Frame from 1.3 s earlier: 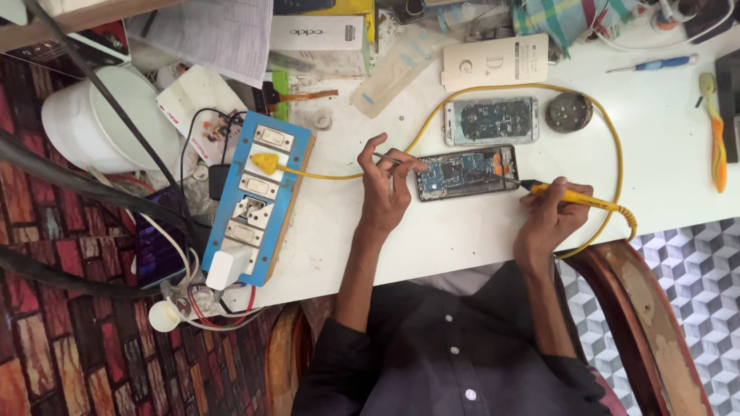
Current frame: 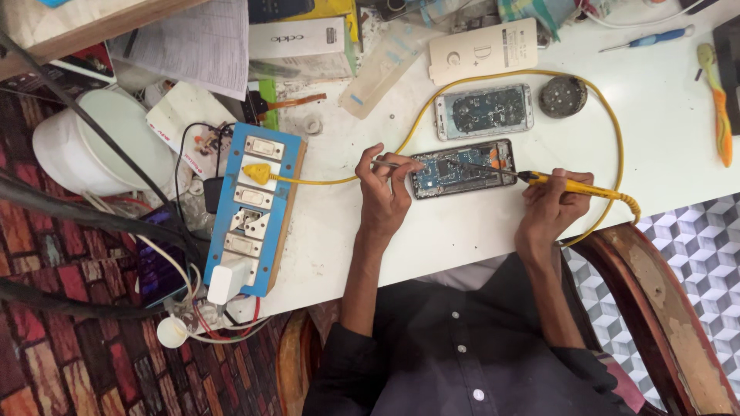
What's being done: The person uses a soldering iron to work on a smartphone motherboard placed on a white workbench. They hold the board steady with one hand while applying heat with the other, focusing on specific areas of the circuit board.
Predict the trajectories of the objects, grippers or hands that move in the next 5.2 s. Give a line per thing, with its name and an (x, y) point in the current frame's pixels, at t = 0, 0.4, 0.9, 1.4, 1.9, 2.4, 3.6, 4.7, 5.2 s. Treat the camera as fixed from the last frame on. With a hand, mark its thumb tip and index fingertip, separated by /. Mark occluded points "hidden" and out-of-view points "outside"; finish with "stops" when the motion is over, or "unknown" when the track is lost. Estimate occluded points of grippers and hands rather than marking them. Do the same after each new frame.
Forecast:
left hand: (400, 164)/(384, 145) (401, 164)/(384, 146) (402, 165)/(384, 146) (400, 166)/(384, 148) (402, 166)/(385, 151) (400, 164)/(383, 151) (397, 163)/(380, 146) (402, 172)/(407, 164) (401, 166)/(381, 148)

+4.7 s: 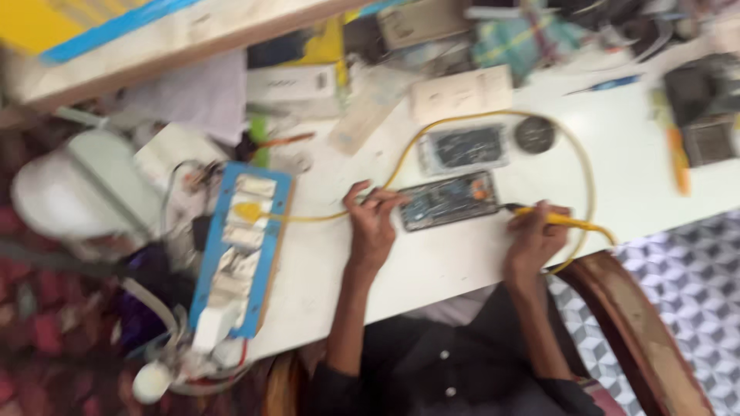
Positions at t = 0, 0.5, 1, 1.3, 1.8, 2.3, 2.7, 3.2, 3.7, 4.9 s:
yellow soldering iron: (540, 215) (531, 215) (529, 207) (528, 205) (531, 205) (531, 209) stops
left hand: (388, 204)/(392, 197) (387, 199)/(367, 183) (389, 194)/(371, 175) (386, 192)/(372, 181) (387, 195)/(373, 181) (390, 195)/(406, 195) (389, 193)/(375, 183) stops
right hand: (542, 203)/(533, 212) (534, 202)/(530, 210) (532, 194)/(527, 204) (531, 191)/(526, 202) (534, 193)/(526, 201) (536, 197)/(527, 202) (539, 197)/(531, 203) stops

